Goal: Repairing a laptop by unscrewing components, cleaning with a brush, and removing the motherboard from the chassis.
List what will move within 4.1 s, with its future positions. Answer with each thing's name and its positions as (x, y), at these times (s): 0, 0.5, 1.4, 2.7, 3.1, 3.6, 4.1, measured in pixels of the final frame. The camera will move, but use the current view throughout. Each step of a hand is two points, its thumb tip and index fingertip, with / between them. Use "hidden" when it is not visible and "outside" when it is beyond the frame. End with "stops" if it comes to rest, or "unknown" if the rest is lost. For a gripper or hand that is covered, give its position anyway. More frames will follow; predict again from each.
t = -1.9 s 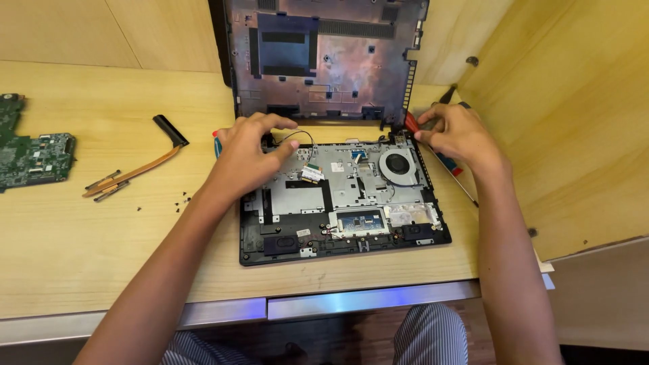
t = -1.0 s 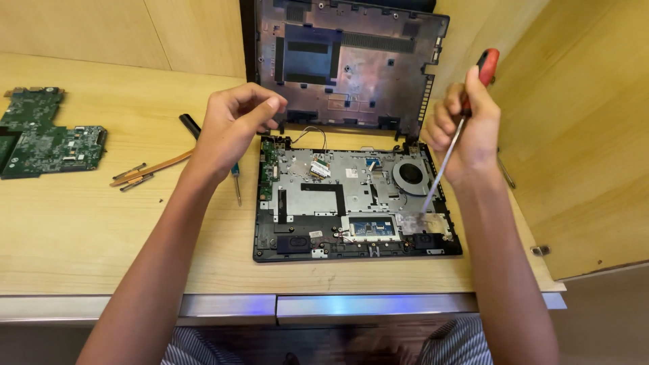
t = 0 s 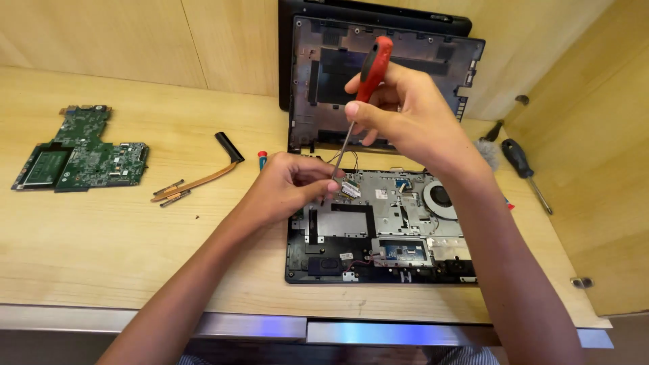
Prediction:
red-handled screwdriver: (361, 99) (323, 91) (314, 109) (311, 117) (313, 118) (314, 122) (310, 128)
left hand: (340, 188)/(344, 178) (313, 184)/(340, 175) (309, 184)/(325, 184) (311, 188)/(322, 188) (303, 190)/(323, 188) (310, 197)/(311, 202) (309, 204)/(295, 201)
right hand: (346, 109)/(347, 93) (307, 94)/(315, 85) (302, 119)/(305, 93) (297, 124)/(302, 101) (300, 129)/(300, 107) (292, 133)/(292, 117) (300, 144)/(288, 115)

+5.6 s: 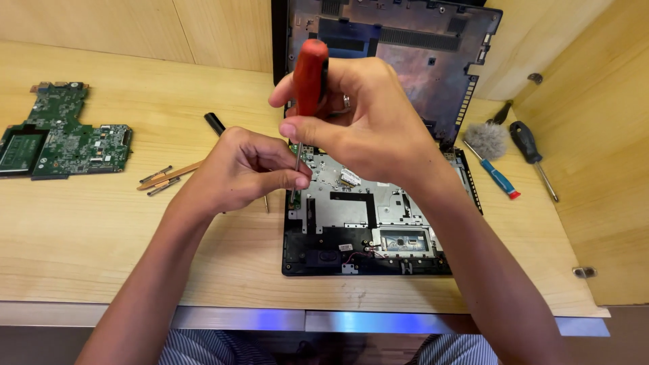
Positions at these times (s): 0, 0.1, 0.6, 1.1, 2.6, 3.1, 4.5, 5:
red-handled screwdriver: (306, 112) (309, 123) (308, 107) (302, 128) (303, 110) (347, 56) (330, 70) (329, 72)
left hand: (307, 184)/(304, 180) (309, 188)/(305, 186) (310, 184)/(280, 183) (297, 166)/(308, 161) (309, 180)/(291, 172) (264, 166)/(292, 153) (218, 165)/(226, 160) (307, 154)/(318, 142)
right hand: (279, 130)/(278, 106) (292, 140)/(272, 112) (277, 124)/(292, 109) (287, 147)/(270, 139) (289, 128)/(283, 115) (335, 63)/(331, 49) (314, 73)/(318, 66) (311, 76)/(316, 68)

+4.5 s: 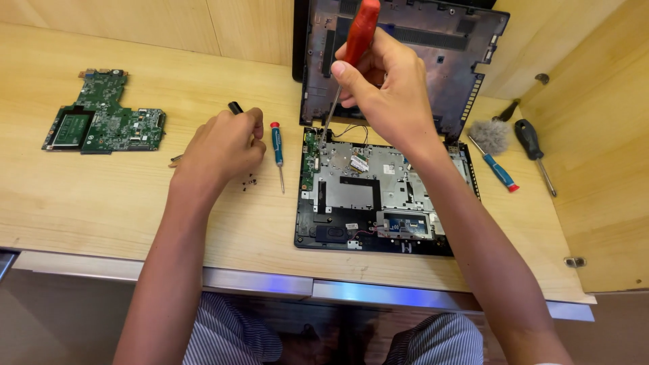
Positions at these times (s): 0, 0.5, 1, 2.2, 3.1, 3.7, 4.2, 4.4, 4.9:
red-handled screwdriver: (350, 63) (349, 64) (348, 63) (344, 70) (338, 64) (329, 73) (348, 80) (337, 78) (334, 77)
left hand: (245, 146)/(251, 142) (325, 138)/(334, 128) (325, 135)/(329, 135) (327, 136)/(331, 134) (327, 131)/(325, 130) (328, 134)/(308, 136) (330, 131)/(340, 124) (327, 129)/(326, 124) (331, 131)/(314, 133)
right hand: (336, 65)/(339, 59) (333, 67)/(337, 60) (332, 67)/(336, 60) (333, 80)/(327, 58) (322, 71)/(324, 59) (308, 85)/(327, 63) (334, 93)/(330, 73) (322, 91)/(319, 57) (320, 89)/(319, 72)

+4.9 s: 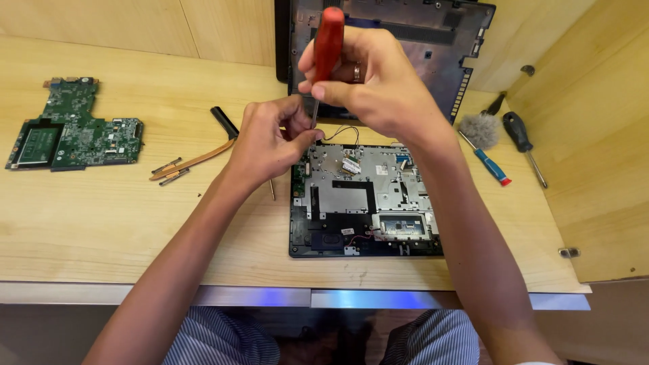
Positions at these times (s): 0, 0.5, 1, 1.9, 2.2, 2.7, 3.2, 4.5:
red-handled screwdriver: (321, 79) (319, 74) (337, 53) (339, 30) (324, 70) (308, 61) (305, 67) (341, 84)
left hand: (321, 134)/(303, 137) (320, 135)/(298, 138) (281, 6)/outside (392, 31)/outside (321, 56)/(332, 8) (324, 51)/(290, 57) (330, 59)/(295, 25) (329, 79)/(344, 44)
right hand: (308, 91)/(306, 74) (298, 62)/(306, 42) (322, 51)/(338, 45) (317, 79)/(341, 68) (330, 66)/(306, 61) (304, 95)/(300, 84) (305, 80)/(304, 44) (321, 90)/(326, 110)

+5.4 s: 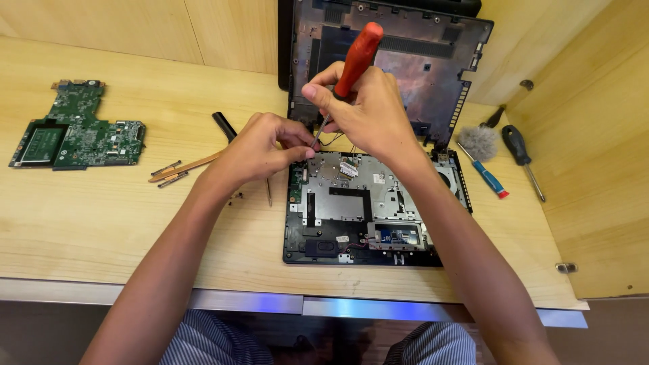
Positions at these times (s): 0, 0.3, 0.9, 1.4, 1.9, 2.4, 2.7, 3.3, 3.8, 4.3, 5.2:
red-handled screwdriver: (341, 91) (338, 92) (336, 84) (334, 85) (338, 86) (332, 86) (334, 89) (335, 88) (326, 91) (320, 87) (356, 57)
left hand: (314, 154)/(318, 150) (314, 156)/(321, 152) (317, 158)/(314, 152) (317, 157)/(313, 154) (316, 154)/(323, 151) (316, 155)/(321, 152) (317, 155)/(319, 151) (318, 155)/(319, 153) (314, 154)/(311, 150) (322, 158)/(300, 155) (303, 148)/(303, 154)
right hand: (305, 87)/(311, 97) (304, 88)/(310, 99) (310, 77)/(331, 54) (310, 82)/(328, 54) (328, 92)/(331, 54) (319, 92)/(321, 56) (320, 88)/(322, 55) (319, 89)/(324, 55) (323, 89)/(335, 44) (307, 91)/(305, 71) (347, 50)/(347, 42)

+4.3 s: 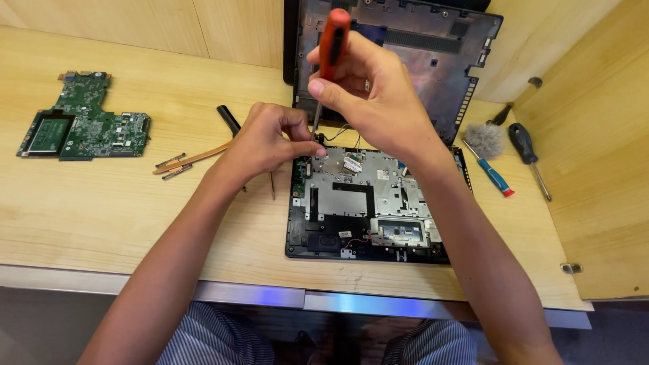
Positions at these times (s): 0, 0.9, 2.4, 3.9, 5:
red-handled screwdriver: (324, 81) (362, 51) (339, 73) (330, 78) (319, 70)
left hand: (326, 153)/(303, 150) (306, 143)/(307, 149) (308, 145)/(316, 146) (323, 137)/(322, 143) (330, 133)/(311, 125)
right hand: (311, 85)/(310, 64) (353, 43)/(353, 35) (327, 66)/(335, 59) (308, 81)/(315, 76) (314, 69)/(315, 62)

